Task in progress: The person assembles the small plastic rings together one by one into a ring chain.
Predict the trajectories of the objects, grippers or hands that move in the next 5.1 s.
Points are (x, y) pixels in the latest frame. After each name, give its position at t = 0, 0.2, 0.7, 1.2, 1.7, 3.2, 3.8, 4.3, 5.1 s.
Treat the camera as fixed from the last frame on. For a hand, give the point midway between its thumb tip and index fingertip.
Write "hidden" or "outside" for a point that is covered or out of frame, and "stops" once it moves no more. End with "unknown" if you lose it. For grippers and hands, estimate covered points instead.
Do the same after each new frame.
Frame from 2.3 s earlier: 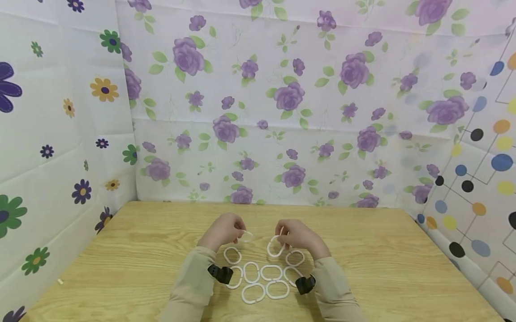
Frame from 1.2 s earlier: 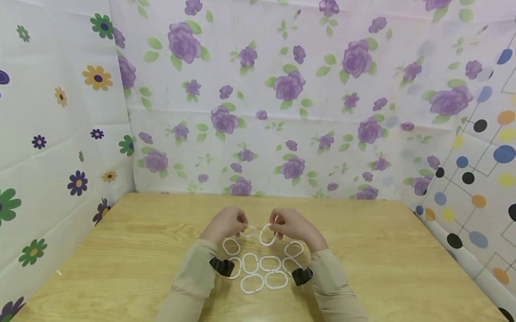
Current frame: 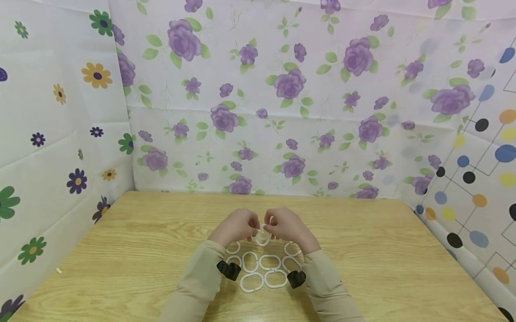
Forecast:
white plastic ring: (264, 235) (264, 235) (263, 237) (264, 235) (266, 231) (266, 221) (261, 221) (258, 219) (254, 218)
right hand: (262, 225) (263, 226) (263, 227) (264, 226) (265, 223) (267, 216) (264, 218) (266, 239) (271, 251)

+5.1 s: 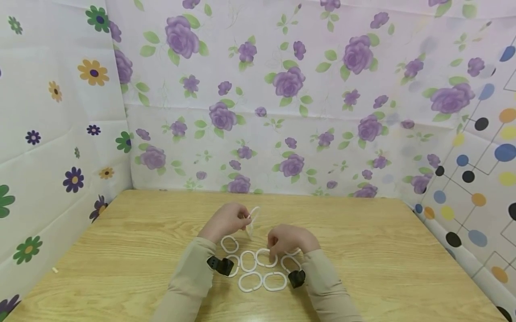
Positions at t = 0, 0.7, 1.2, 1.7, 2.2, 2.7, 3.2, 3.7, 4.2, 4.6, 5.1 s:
white plastic ring: (249, 230) (252, 236) (250, 235) (253, 235) (257, 236) (256, 236) (259, 236) (253, 237) (263, 240) (260, 246) (261, 245)
white plastic ring: (252, 217) (254, 221) (254, 222) (255, 222) (257, 222) (258, 222) (259, 223) (257, 225) (261, 232) (255, 236) (257, 235)
white plastic ring: (266, 258) (268, 228) (262, 216) (259, 218) (259, 218) (263, 216) (265, 214) (267, 215) (265, 223) stops
right hand: (270, 250) (270, 226) (266, 216) (263, 218) (262, 220) (265, 219) (266, 218) (264, 221) (262, 220) (265, 220) (292, 243)

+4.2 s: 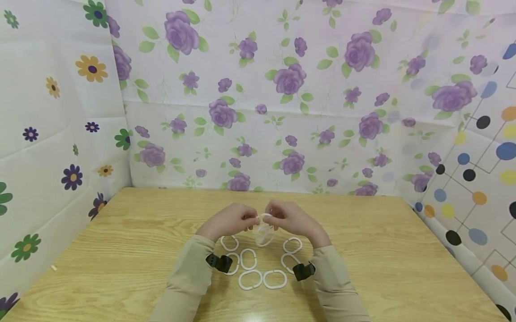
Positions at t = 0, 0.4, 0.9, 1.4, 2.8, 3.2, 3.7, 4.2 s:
white plastic ring: (293, 245) (293, 245) (292, 246) (291, 245) (290, 244) (287, 232) (276, 228) (273, 229)
right hand: (262, 218) (266, 219) (292, 241) (291, 240) (291, 237) (288, 226) (275, 219) (270, 219)

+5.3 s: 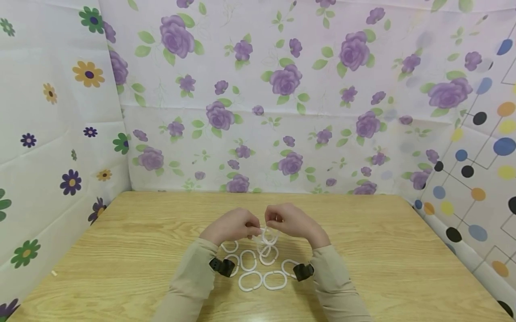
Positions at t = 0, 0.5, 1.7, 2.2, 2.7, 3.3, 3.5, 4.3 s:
white plastic ring: (268, 255) (270, 254) (263, 247) (257, 238) (254, 239) (256, 242) stops
white plastic ring: (264, 245) (266, 243) (259, 235) (254, 225) (250, 229) (251, 231) stops
white plastic ring: (265, 235) (262, 232) (258, 223) (255, 212) (252, 215) (250, 220) (250, 222) (254, 225)
white plastic ring: (270, 233) (275, 224) (261, 211) (256, 197) (256, 202) (255, 207) (255, 209) (259, 212)
white plastic ring: (248, 260) (248, 260) (248, 260) (248, 260) (257, 259) (258, 242) (276, 233) (280, 203)
left hand: (256, 232) (252, 230) (249, 215) (244, 206) (244, 208) (244, 211) (244, 211) (249, 215)
right hand: (264, 222) (270, 213) (266, 215) (259, 239) (262, 261) (270, 243) (276, 235) (279, 208)

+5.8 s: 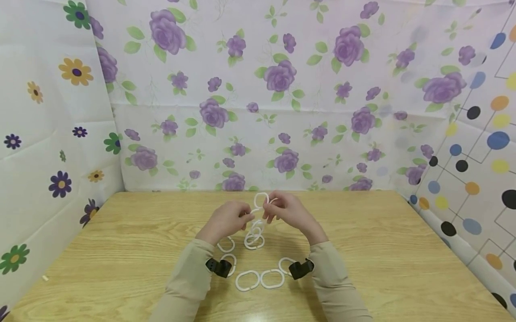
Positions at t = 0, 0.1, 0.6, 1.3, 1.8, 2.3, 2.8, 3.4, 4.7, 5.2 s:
white plastic ring: (256, 228) (256, 228) (256, 228) (258, 227) (259, 227) (257, 227) (257, 228) (255, 234) (248, 235) (246, 234)
white plastic ring: (257, 216) (257, 216) (257, 216) (258, 214) (258, 215) (256, 215) (253, 218) (255, 223) (248, 222) (247, 223)
white plastic ring: (261, 202) (261, 202) (261, 203) (265, 205) (265, 205) (265, 204) (266, 206) (256, 212) (252, 207) (252, 209)
white plastic ring: (289, 267) (289, 267) (289, 267) (289, 267) (289, 267) (289, 267) (289, 267) (289, 267) (280, 248) (273, 227)
right hand: (260, 205) (260, 206) (260, 212) (263, 212) (265, 212) (269, 207) (268, 205) (259, 210) (279, 240) (273, 222)

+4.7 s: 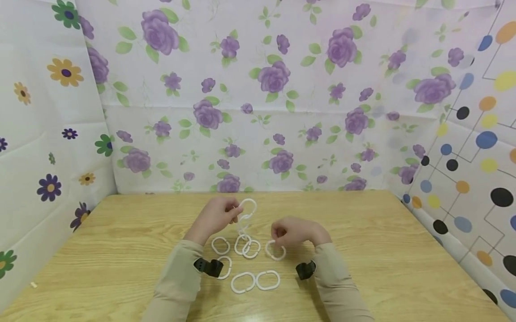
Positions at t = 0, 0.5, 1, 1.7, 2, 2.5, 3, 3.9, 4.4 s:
white plastic ring: (243, 224) (243, 224) (245, 227) (247, 227) (245, 228) (245, 230) (244, 230) (250, 230) (250, 235)
white plastic ring: (247, 208) (247, 210) (249, 214) (252, 214) (251, 215) (252, 218) (247, 217) (254, 218) (255, 223)
white plastic ring: (276, 250) (268, 228) (264, 220) (263, 220) (264, 220) (267, 216) (277, 212) (265, 217) (272, 218)
left hand: (239, 211) (239, 212) (242, 214) (243, 216) (243, 216) (244, 219) (239, 218) (247, 219) (248, 226)
right hand: (274, 241) (268, 223) (266, 216) (265, 217) (266, 216) (266, 209) (270, 204) (262, 211) (262, 209)

